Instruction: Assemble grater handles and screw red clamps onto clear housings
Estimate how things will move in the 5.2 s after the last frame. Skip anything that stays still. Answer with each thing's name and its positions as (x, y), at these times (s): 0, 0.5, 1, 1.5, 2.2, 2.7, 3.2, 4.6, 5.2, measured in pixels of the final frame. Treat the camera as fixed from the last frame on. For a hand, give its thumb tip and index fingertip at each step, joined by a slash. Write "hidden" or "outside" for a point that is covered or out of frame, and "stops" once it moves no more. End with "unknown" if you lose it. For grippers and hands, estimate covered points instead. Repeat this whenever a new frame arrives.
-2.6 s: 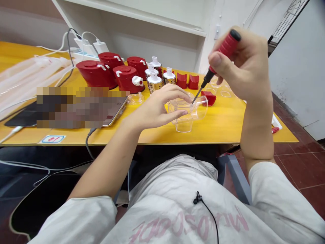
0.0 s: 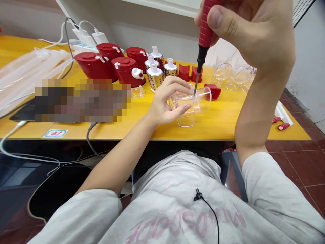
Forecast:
right hand: (212, 9)/outside (212, 12)/outside (214, 10)/outside (226, 1)/outside (236, 3)/outside (237, 6)/outside (240, 6)/outside (221, 8)/outside (211, 7)/outside

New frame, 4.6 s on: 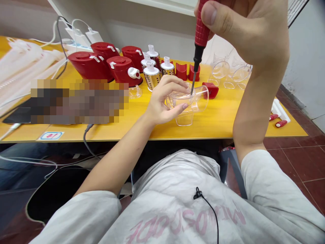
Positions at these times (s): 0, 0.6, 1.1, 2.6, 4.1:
right hand: (216, 5)/outside (205, 4)/outside (206, 9)/outside (220, 8)/outside (220, 11)/outside

